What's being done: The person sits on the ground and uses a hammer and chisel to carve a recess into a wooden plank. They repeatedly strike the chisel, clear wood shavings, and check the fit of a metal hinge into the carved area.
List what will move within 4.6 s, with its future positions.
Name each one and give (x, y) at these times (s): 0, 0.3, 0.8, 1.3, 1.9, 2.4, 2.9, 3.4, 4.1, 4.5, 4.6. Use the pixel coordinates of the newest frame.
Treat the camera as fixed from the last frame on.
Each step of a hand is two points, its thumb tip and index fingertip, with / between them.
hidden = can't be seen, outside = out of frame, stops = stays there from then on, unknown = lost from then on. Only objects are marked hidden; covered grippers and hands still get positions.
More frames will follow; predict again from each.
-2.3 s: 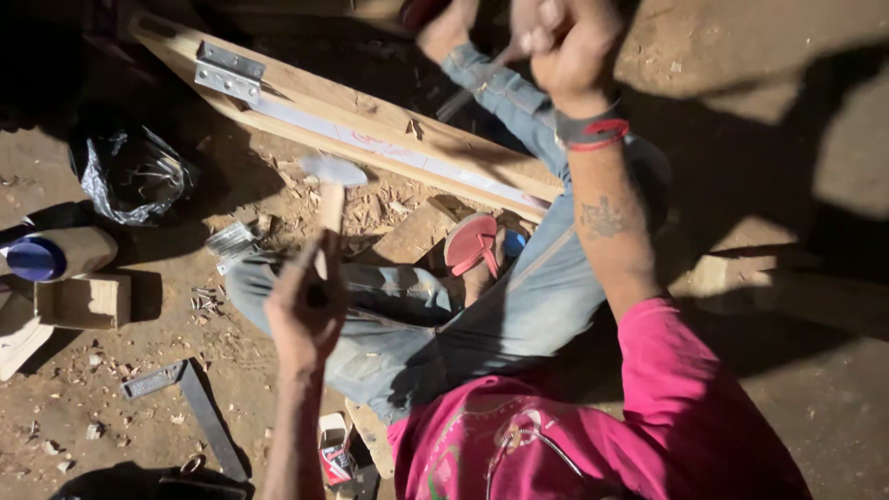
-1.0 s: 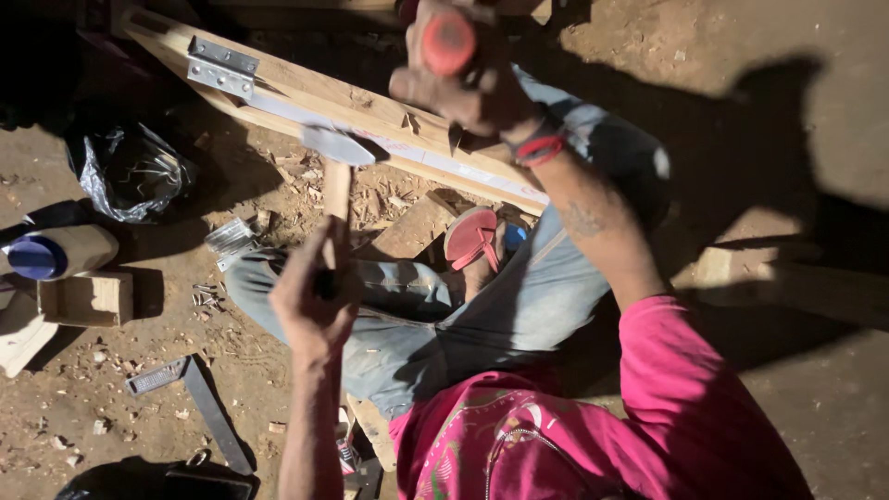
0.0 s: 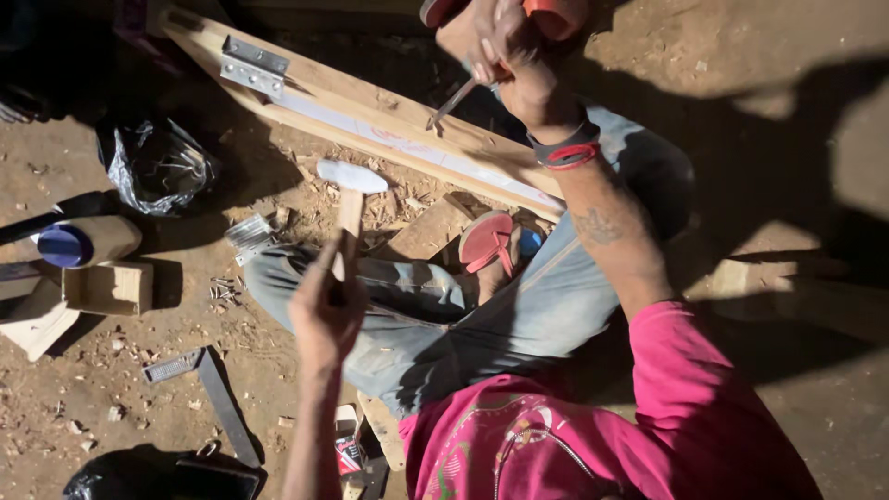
wooden-handled hammer: (344, 250) (375, 293) (376, 290) (378, 288) (371, 288) (340, 123) (342, 262) (358, 276) (355, 275) (348, 268) (342, 264)
red-handled chisel: (493, 58) (447, 63) (393, 84) (391, 78) (409, 50) (415, 85) (408, 89) (399, 94) (403, 89) (413, 61) (410, 63)
left hand: (356, 279)/(337, 234) (388, 317)/(371, 278) (388, 316)/(372, 278) (389, 315)/(373, 276) (382, 311)/(363, 272) (294, 190)/(278, 113) (354, 282)/(334, 242) (374, 305)/(351, 263) (376, 304)/(345, 262) (366, 298)/(337, 254) (363, 293)/(332, 251)
right hand: (517, 26)/(512, 47) (471, 39)/(464, 39) (350, 132)/(387, 97) (343, 131)/(383, 95) (363, 94)/(383, 73) (385, 71)/(406, 62) unknown

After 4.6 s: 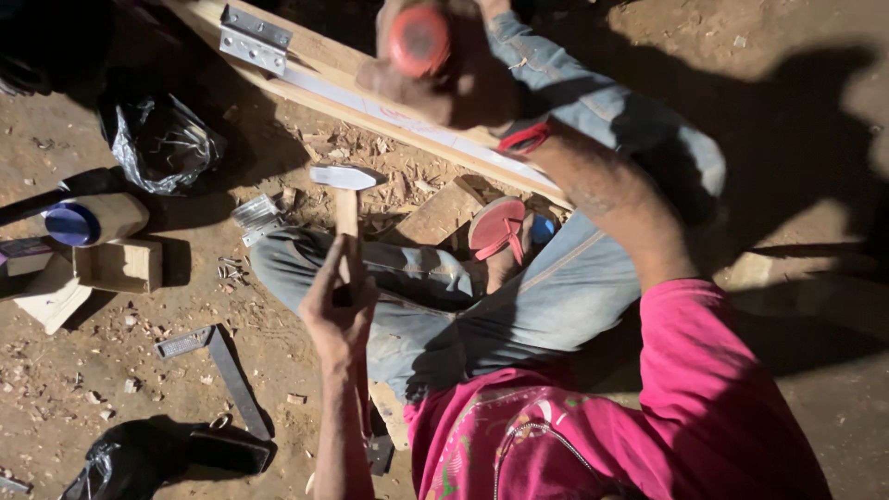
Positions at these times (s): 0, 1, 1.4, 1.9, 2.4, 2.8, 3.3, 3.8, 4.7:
wooden-handled hammer: (347, 253) (352, 251) (416, 294) (414, 309) (410, 317) stops
red-handled chisel: (420, 43) (562, 40) (468, 69) (466, 83) (452, 93) (365, 181) (367, 181) (353, 184) (353, 184)
metal hinge: (256, 212) (256, 212) (256, 212) (256, 212) (256, 212) (256, 212) (222, 217) (174, 243) hidden
left hand: (370, 281)/(338, 237) (374, 273)/(351, 229) (431, 283)/(425, 245) (442, 280)/(427, 234) (253, 240)/(232, 226) (265, 213)/(237, 181) (229, 211)/(212, 198) (140, 240)/(140, 236) (216, 238)/(193, 212)
right hand: (358, 95)/(398, 73) (514, 123)/(522, 67) (471, 101)/(477, 78) (474, 104)/(477, 89) (404, 150)/(421, 154) (404, 227)/(406, 223) (404, 207)/(383, 210) (416, 202)/(378, 200) (456, 156)/(446, 153)

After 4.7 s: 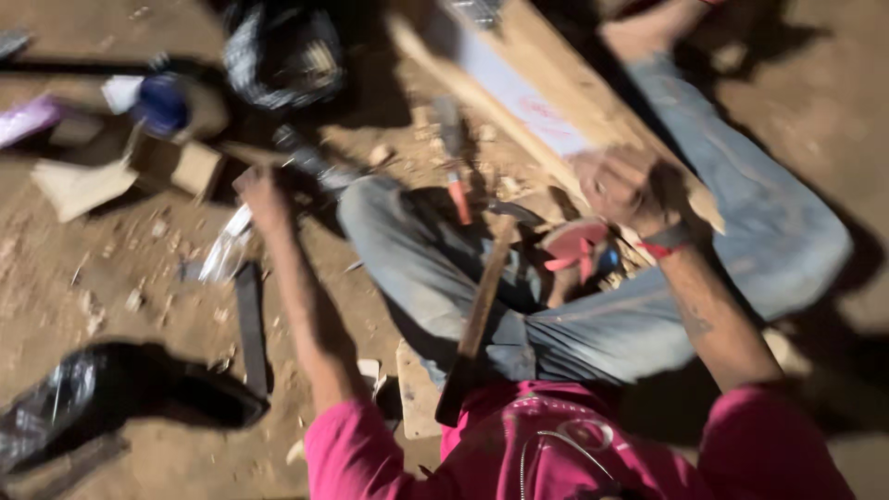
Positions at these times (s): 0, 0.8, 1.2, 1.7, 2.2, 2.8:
wooden frame with white panel: (549, 100) (525, 91) (525, 90) (516, 89) (522, 97) (534, 102)
metal hinge: hidden (580, 149) (582, 144) (581, 143) (554, 160) (387, 140)
clear plastic wrapper: (228, 243) (247, 245) stops
left hand: (280, 171)/(266, 136) (567, 146)/(560, 153) (576, 139)/(560, 151) (577, 135)/(561, 150) (541, 146)/(530, 156) (438, 132)/(416, 125)
right hand: (584, 165)/(579, 160) (623, 135)/(620, 133) (607, 141)/(612, 142) (588, 142)/(596, 139) (601, 146)/(606, 139) (623, 150)/(622, 138)

